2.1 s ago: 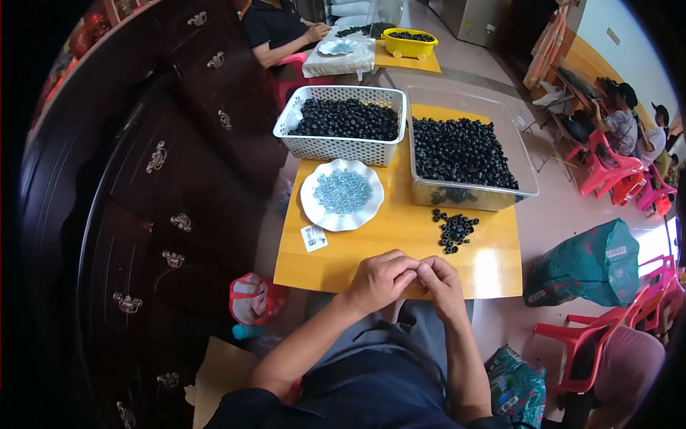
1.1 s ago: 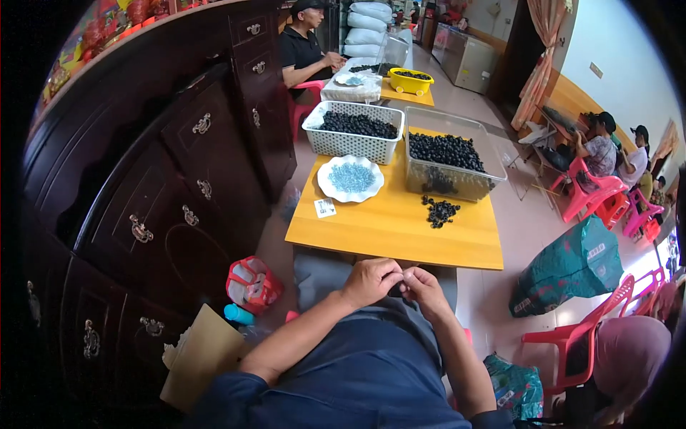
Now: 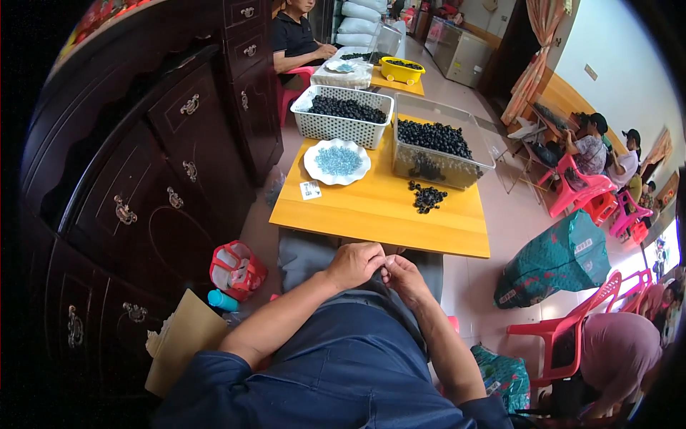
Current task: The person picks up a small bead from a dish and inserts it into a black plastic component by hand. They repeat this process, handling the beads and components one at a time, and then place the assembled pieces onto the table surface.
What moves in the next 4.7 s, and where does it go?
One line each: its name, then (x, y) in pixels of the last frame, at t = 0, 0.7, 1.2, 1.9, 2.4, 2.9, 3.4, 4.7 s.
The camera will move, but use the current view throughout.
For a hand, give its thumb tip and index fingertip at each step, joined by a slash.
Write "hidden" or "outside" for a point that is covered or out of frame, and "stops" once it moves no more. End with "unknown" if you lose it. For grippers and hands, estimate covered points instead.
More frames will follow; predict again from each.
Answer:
left hand: (383, 257)/(379, 259) (374, 247)/(369, 249) (377, 270)/(373, 268) (374, 273)/(369, 271) (374, 273)/(370, 271) (376, 276)/(371, 273) (376, 274)/(371, 272) (379, 254)/(377, 253)
right hand: (388, 259)/(382, 266) (399, 251)/(396, 258) (455, 201)/(457, 203) (446, 204)/(448, 202) (442, 205)/(444, 201) (428, 207)/(431, 204) (429, 208)/(432, 204) (386, 257)/(378, 256)

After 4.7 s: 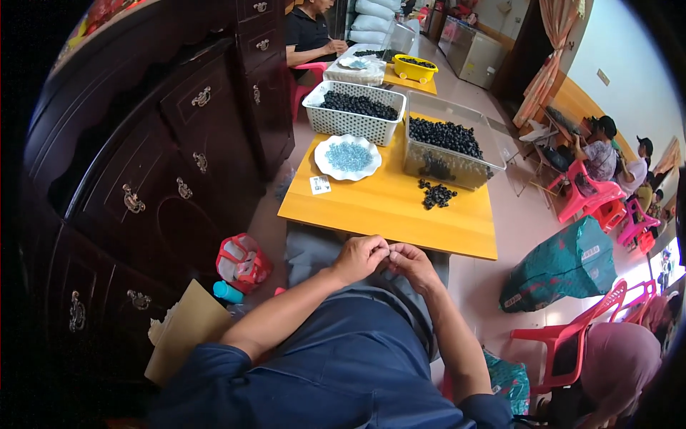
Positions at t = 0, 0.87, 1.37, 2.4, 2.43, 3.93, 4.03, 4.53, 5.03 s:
right hand: (394, 254)/(386, 253) (389, 255)/(386, 254) (395, 255)/(387, 255) (442, 208)/(440, 202) (442, 208)/(440, 201) (448, 212)/(448, 210) (448, 212)/(448, 210) (450, 217)/(450, 216) (410, 254)/(408, 250)

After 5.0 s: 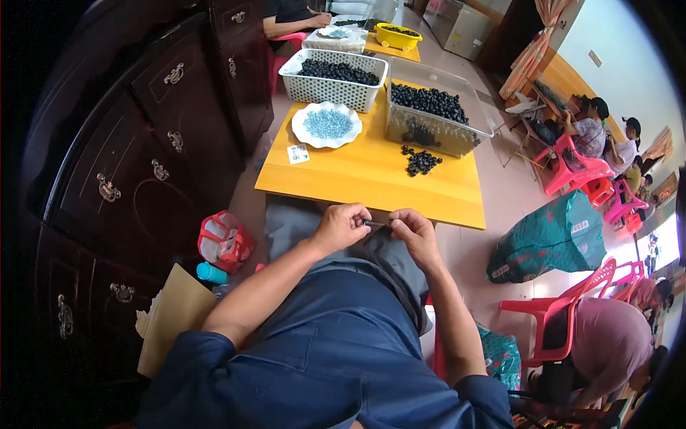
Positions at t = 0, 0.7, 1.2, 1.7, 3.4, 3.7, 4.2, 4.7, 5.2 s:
small black plastic wheel: (391, 223) (371, 228) (371, 231) (375, 228) (375, 228) (374, 228) (372, 230) (378, 229) (377, 227)
right hand: (393, 223)/(392, 219) (376, 232)/(376, 228) (376, 235)/(374, 232) (379, 231)/(377, 227) stops

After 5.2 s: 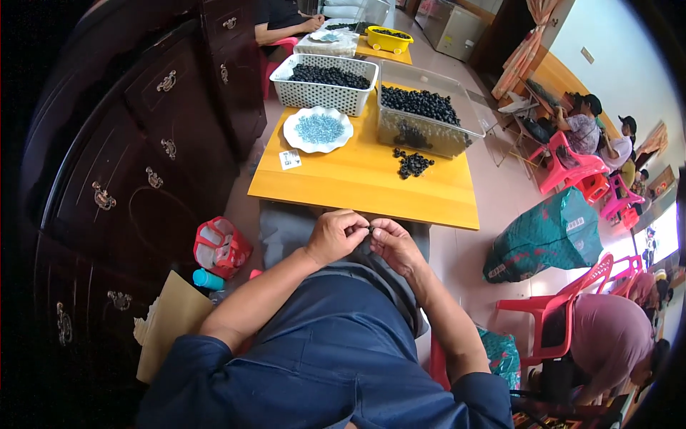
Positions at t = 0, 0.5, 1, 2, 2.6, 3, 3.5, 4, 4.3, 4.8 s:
left hand: (366, 231)/(364, 227) (366, 229)/(366, 225) (365, 231)/(367, 226) (367, 251)/(373, 238) (369, 248)/(369, 242) stops

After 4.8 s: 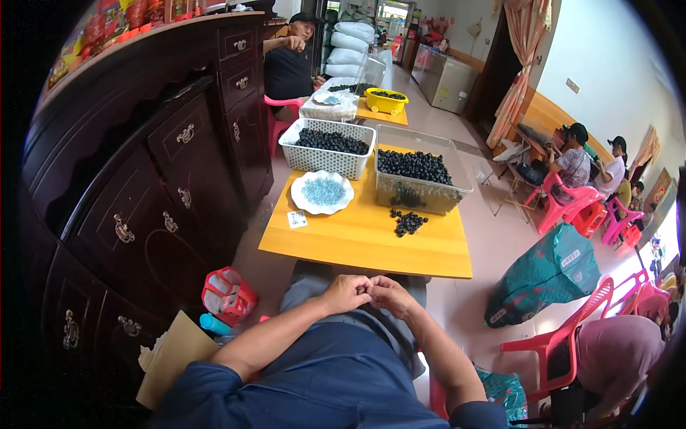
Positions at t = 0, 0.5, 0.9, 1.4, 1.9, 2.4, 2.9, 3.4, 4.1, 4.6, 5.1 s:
left hand: (369, 298)/(368, 291) (357, 311)/(359, 305) stops
right hand: (369, 289)/(368, 286) (369, 310)/(369, 301) stops

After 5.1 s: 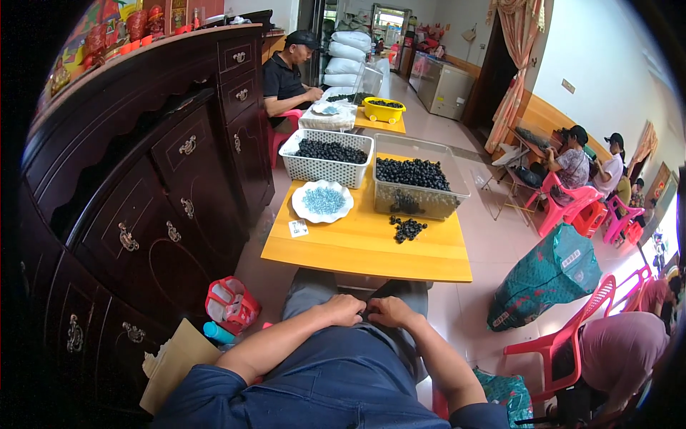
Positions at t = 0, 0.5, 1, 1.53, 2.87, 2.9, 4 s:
small black plastic wheel: hidden hidden hidden hidden (366, 305) (365, 302) (322, 141)
left hand: (360, 319)/(359, 313) (359, 319)/(359, 312) (359, 319)/(359, 313) (359, 319)/(360, 313) (363, 310)/(364, 303) (363, 307)/(364, 300) (321, 143)/(324, 137)
right hand: (369, 318)/(370, 309) (369, 317)/(371, 309) (369, 318)/(370, 309) (371, 318)/(371, 310) (370, 320)/(370, 311) (370, 320)/(371, 310) (381, 287)/(380, 282)

